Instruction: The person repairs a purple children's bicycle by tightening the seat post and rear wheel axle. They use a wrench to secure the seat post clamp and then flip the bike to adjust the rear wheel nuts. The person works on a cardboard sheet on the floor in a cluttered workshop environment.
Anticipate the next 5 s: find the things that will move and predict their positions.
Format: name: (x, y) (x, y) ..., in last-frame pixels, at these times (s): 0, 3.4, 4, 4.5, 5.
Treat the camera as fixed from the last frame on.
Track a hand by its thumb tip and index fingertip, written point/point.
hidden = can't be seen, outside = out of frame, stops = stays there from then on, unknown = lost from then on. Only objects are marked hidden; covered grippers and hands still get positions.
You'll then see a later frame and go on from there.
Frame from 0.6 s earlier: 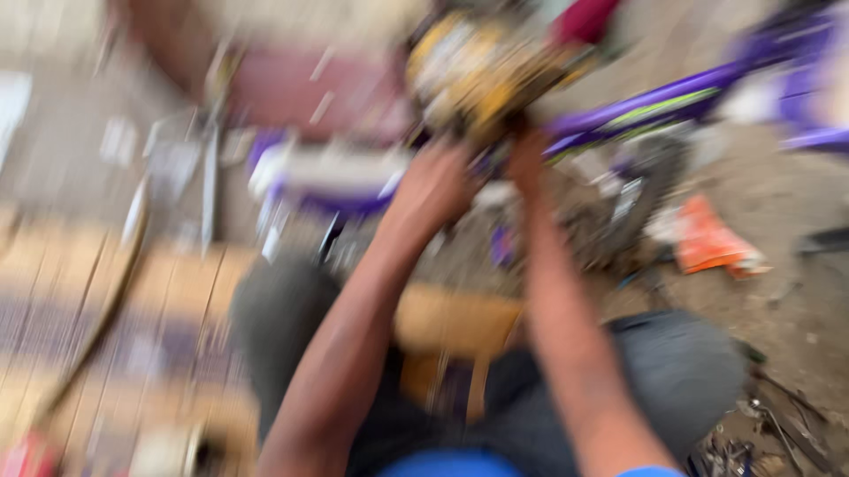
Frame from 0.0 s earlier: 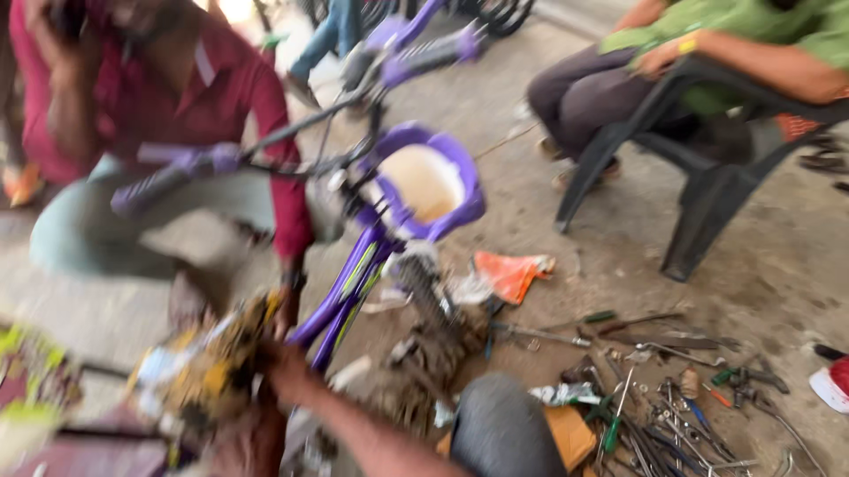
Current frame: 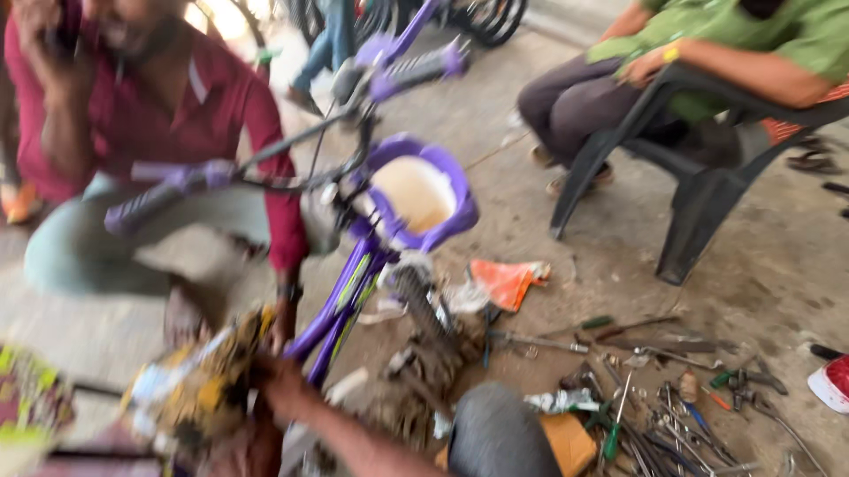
purple children's bicycle: (302, 347) hidden hidden (267, 379) (273, 389)
steel double-ended ring wrench: hidden hidden outside (622, 464) (537, 379)
right hand: (252, 382)/(241, 375) (478, 472)/(473, 467) outside outside/(608, 473) (535, 436)/(523, 408)

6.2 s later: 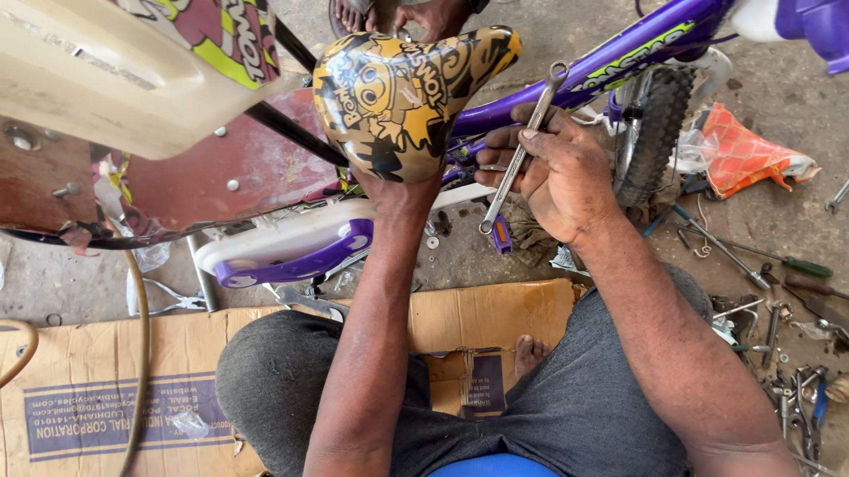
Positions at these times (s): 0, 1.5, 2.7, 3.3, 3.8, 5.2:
steel double-ended ring wrench: (524, 148) (542, 118) (462, 127) (516, 134) (528, 130) hidden
left hand: (435, 124)/(420, 99) (432, 121)/(414, 101) (434, 127)/(410, 107) (451, 186)/(449, 162) (450, 218)/(445, 187) (444, 151)/(425, 122)
right hand: (529, 132)/(518, 118) (562, 164)/(543, 118) (465, 149)/(461, 110) (516, 150)/(519, 148) (520, 138)/(528, 150) (463, 126)/(457, 101)

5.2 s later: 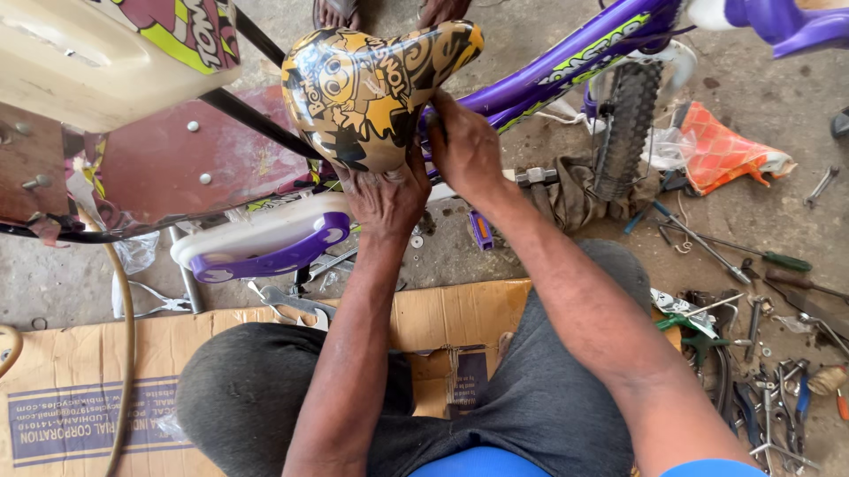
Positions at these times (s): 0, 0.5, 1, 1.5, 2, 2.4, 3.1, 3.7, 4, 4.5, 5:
left hand: (415, 140)/(394, 110) (409, 130)/(390, 109) (403, 138)/(378, 111) (392, 133)/(391, 104) (397, 126)/(390, 97) (402, 126)/(389, 96) (413, 120)/(394, 96) (409, 114)/(382, 89) (409, 116)/(380, 86) (408, 117)/(386, 89) (410, 121)/(386, 98)
right hand: (434, 115)/(428, 89) (436, 118)/(428, 89) (443, 117)/(432, 93) (435, 125)/(429, 97) (437, 136)/(432, 93) (434, 128)/(429, 94) (433, 117)/(423, 112) (429, 111)/(419, 104) (435, 114)/(429, 103) (435, 123)/(420, 101) (423, 143)/(409, 114)

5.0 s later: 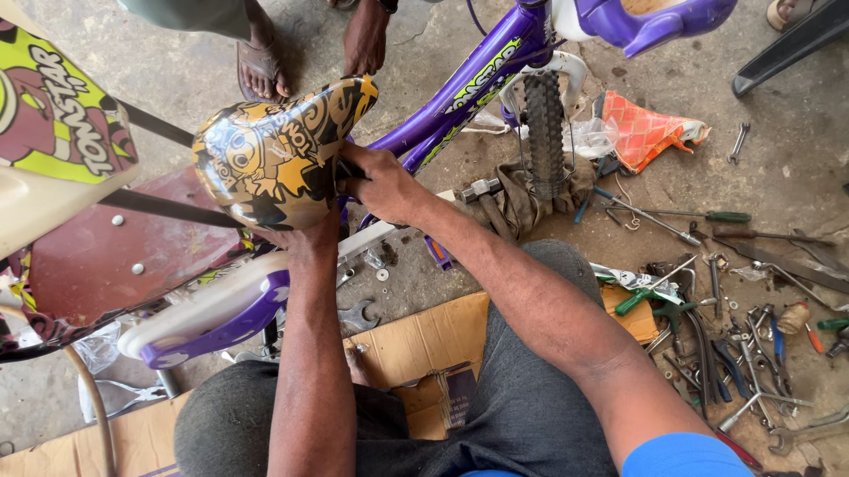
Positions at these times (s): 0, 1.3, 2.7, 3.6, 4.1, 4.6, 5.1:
steel double-ended ring wrench: hidden (423, 187) (374, 171) (421, 59) (391, 50) (394, 177) (528, 109)
left hand: (330, 167)/(301, 152) (325, 161)/(293, 139) (328, 167)/(295, 136) (325, 157)/(297, 131) (327, 155)/(300, 134) (323, 166)/(305, 139) (327, 173)/(311, 158)
right hand: (346, 183)/(327, 161) (434, 199)/(429, 183) (382, 185)/(384, 164) (405, 18)/(384, 13) (372, 77)/(357, 68) (419, 189)/(394, 180) (548, 44)/(543, 53)

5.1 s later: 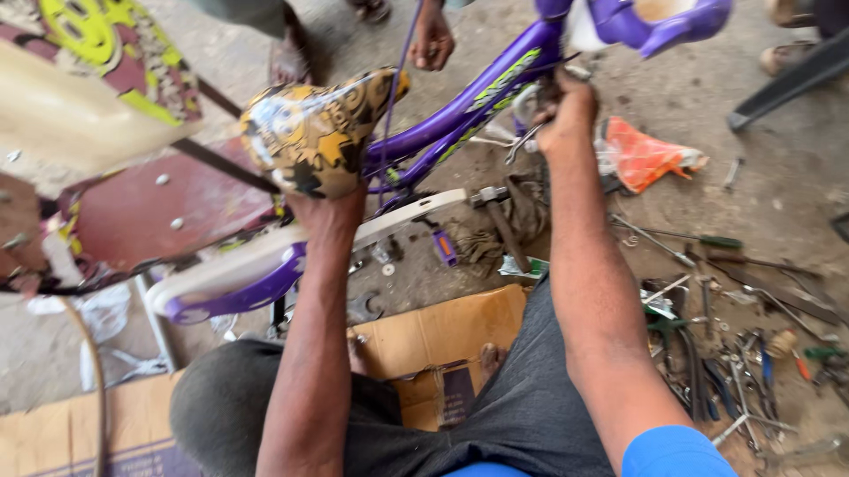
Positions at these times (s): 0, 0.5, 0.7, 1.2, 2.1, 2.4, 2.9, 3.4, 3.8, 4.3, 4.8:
steel double-ended ring wrench: (541, 121) (577, 95) (565, 112) (566, 126) (452, 189) (451, 199) (441, 190) (432, 181) (424, 174) (444, 177) (456, 180)
right hand: (564, 62)/(559, 70) (594, 53)/(591, 68) (599, 66)/(597, 79) (594, 82)/(583, 88) (459, 212)/(455, 183) (461, 220)/(457, 199) (441, 199)/(444, 198) (435, 199)/(428, 192) (415, 186)/(410, 179) (432, 181)/(423, 174) (441, 181)/(433, 185)

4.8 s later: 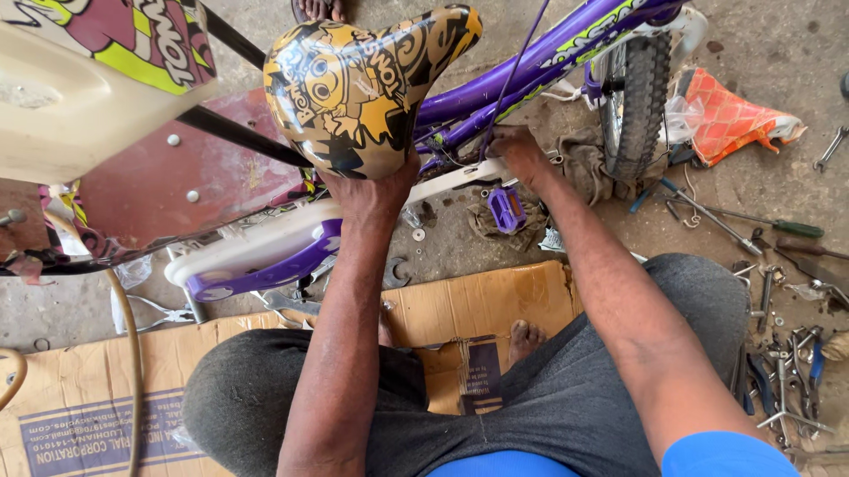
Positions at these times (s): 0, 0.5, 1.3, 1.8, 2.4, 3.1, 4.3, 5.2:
steel double-ended ring wrench: (520, 158) (524, 159) (544, 180) (544, 180) (544, 180) (544, 180) (497, 168) (489, 152)
right hand: (493, 150)/(482, 153) (493, 157)/(486, 155) (658, 79)/(684, 47) (636, 71)/(654, 51) (505, 88)/(503, 64) (570, 29)/(550, 33) (493, 161)/(492, 156) (486, 162)/(476, 156)

